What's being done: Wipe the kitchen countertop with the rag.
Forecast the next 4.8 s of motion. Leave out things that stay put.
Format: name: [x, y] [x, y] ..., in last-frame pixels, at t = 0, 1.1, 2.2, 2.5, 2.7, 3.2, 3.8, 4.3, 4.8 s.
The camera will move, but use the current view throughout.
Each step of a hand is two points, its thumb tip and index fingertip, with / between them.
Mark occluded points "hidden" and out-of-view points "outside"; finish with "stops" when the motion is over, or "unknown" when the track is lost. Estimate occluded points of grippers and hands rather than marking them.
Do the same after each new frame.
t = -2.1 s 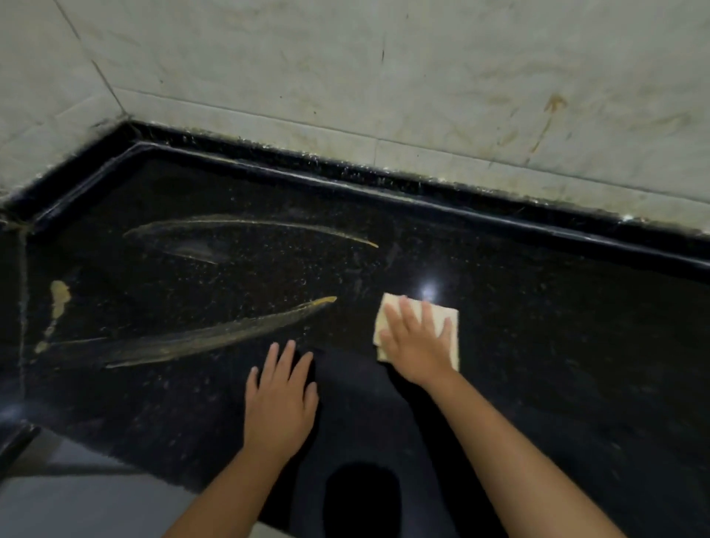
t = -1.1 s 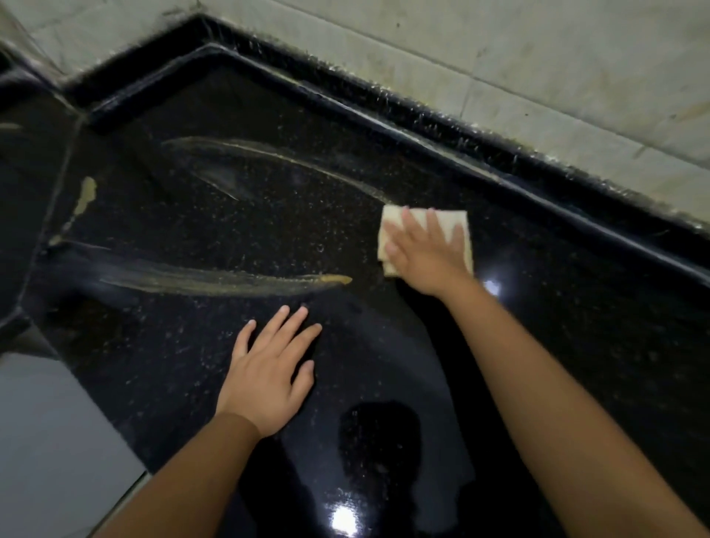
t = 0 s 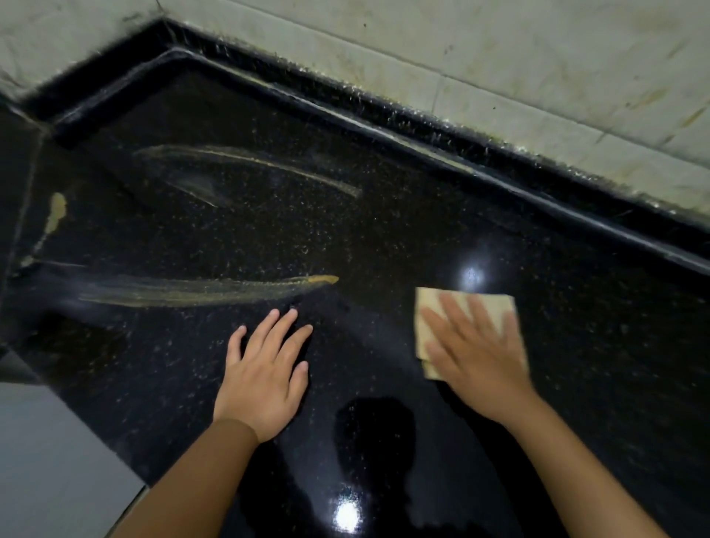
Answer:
folded pale yellow rag: [470, 335] [653, 344] [412, 291] [204, 316] [217, 421] [256, 318] [345, 348] [280, 483] [178, 429]
left hand: [304, 346]/[301, 329] [306, 366]/[306, 322] [157, 380]/[170, 357] [75, 373]/[92, 347] [93, 351]/[114, 326] [94, 361]/[121, 337] [104, 360]/[125, 333] [108, 367]/[129, 342] [104, 368]/[130, 345]
right hand: [434, 346]/[419, 300] [603, 329]/[609, 299] [372, 280]/[385, 251] [153, 313]/[175, 283] [169, 428]/[187, 401] [209, 304]/[243, 276] [306, 325]/[334, 295] [232, 465]/[295, 408] [120, 427]/[161, 391]

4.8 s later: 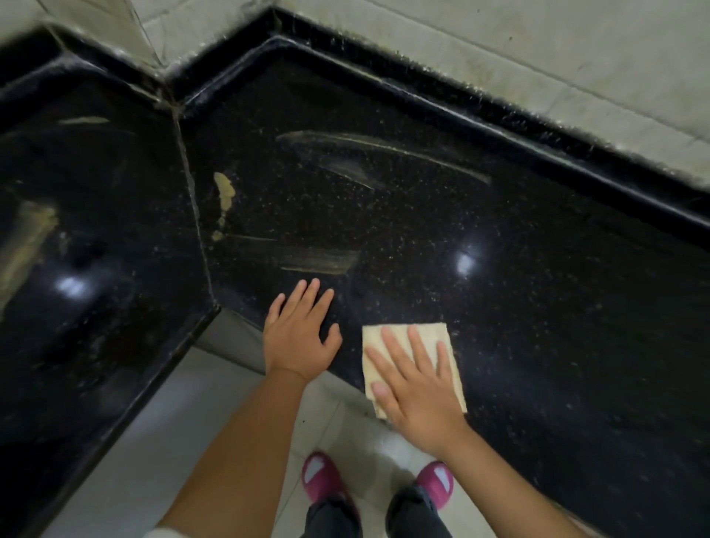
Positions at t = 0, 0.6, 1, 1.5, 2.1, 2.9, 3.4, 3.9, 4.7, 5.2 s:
folded pale yellow rag: [413, 369] [376, 311] [504, 366] [425, 347] [533, 185] [542, 175] [543, 211] [439, 136] [460, 143] [535, 206]
left hand: [333, 326]/[323, 310] [294, 311]/[292, 278] [291, 318]/[286, 327] [303, 309]/[294, 316] [408, 222]/[381, 190] [409, 226]/[383, 194] stops
right hand: [375, 369]/[369, 345] [339, 307]/[346, 275] [468, 362]/[472, 322] [397, 349]/[388, 344] [509, 169]/[517, 158] [511, 163]/[519, 152] [517, 211]/[507, 196] [414, 130]/[416, 117] [434, 143]/[434, 129] [510, 203]/[502, 187]

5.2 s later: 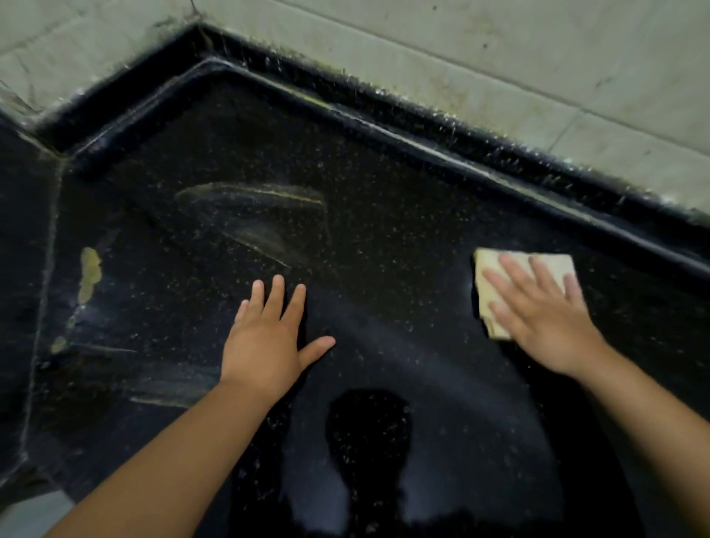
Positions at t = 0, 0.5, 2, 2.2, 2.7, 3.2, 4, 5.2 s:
folded pale yellow rag: [527, 294] [337, 306] [183, 357] [71, 398] [195, 314] [114, 498] [265, 425] [269, 314]
left hand: [330, 329]/[297, 269] [260, 339]/[220, 278] outside outside outside outside/[4, 463] outside [151, 326]/[155, 306]
right hand: [486, 291]/[482, 257] [296, 337]/[293, 286] [126, 356]/[158, 311] outside/[44, 356] [144, 314]/[178, 274] outside/[150, 420] [208, 429]/[249, 372] [227, 325]/[240, 311]

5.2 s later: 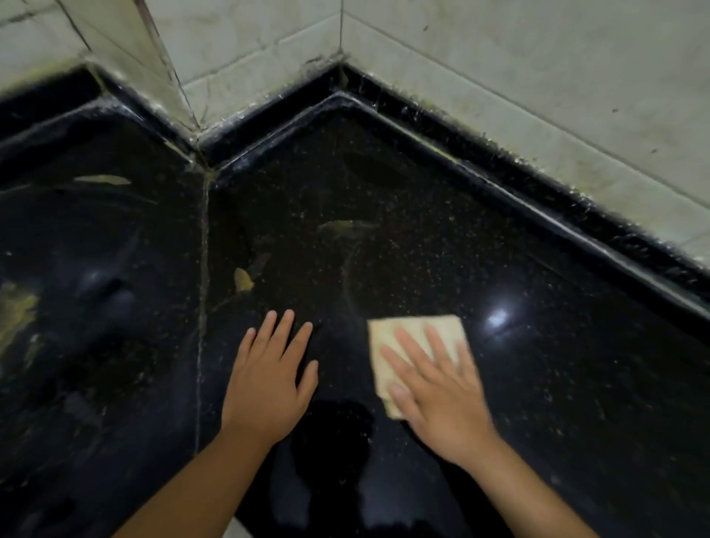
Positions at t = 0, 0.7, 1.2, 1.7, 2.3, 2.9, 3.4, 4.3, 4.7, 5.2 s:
folded pale yellow rag: [422, 365] [385, 348] [415, 280] [555, 262] [431, 309] [331, 192] [429, 241] [308, 149] [261, 359] [283, 265]
left hand: [307, 359]/[295, 335] [312, 346]/[295, 334] [309, 357]/[294, 334] [310, 358]/[295, 334] [309, 358]/[295, 332] [312, 352]/[302, 338] [203, 272]/[193, 251] [193, 244]/[198, 233] [193, 238]/[194, 209] [178, 242]/[180, 213]
right hand: [390, 372]/[379, 353] [361, 356]/[346, 346] [383, 279]/[380, 250] [519, 255]/[529, 235] [429, 335]/[404, 291] [301, 203]/[298, 182] [404, 251]/[395, 227] [279, 153]/[284, 135] [228, 377]/[234, 361] [244, 265]/[258, 236]

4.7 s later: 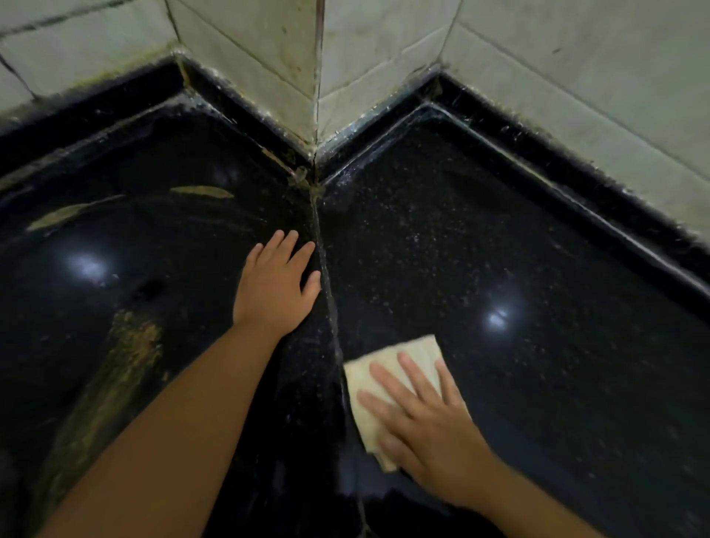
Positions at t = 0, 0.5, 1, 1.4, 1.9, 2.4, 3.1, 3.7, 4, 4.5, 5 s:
folded pale yellow rag: [402, 399] [411, 297] [634, 501] [463, 498] [707, 460] outside outside [244, 461] outside [35, 494] [224, 419]
left hand: [315, 265]/[309, 231] [305, 270]/[299, 236] [417, 381]/[416, 335] [399, 377]/[397, 333] [520, 473]/[505, 411] [441, 537]/[426, 473] outside outside outside outside outside
right hand: [379, 422]/[363, 398] [374, 297]/[377, 264] [595, 476]/[593, 437] [449, 512]/[422, 477] [668, 434]/[669, 401] outside/[576, 527] outside [193, 496]/[208, 421] outside outside [172, 451]/[178, 389]

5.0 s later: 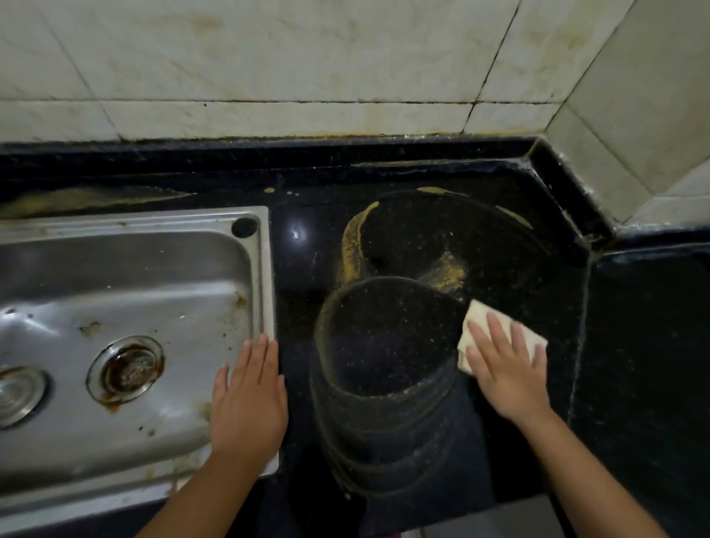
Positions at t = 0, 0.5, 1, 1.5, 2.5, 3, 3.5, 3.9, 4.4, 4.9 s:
folded pale yellow rag: [501, 343] [395, 416] [361, 326] [503, 339] [429, 420] [434, 344] [513, 374] [380, 233] [562, 285] [443, 216]
left hand: [279, 381]/[266, 367] [279, 377]/[265, 360] [280, 372]/[266, 352] [282, 375]/[269, 341] [286, 365]/[269, 337] [280, 369]/[267, 332] [290, 359]/[271, 322] [296, 324]/[274, 307] [350, 241]/[334, 216] [404, 254]/[395, 226]
right hand: [469, 336]/[471, 311] [374, 434]/[360, 414] [328, 341]/[327, 308] [472, 336]/[480, 307] [397, 430]/[391, 394] [396, 349]/[402, 320] [479, 373]/[473, 354] [350, 232]/[355, 211] [532, 281]/[537, 261] [421, 215]/[419, 197]

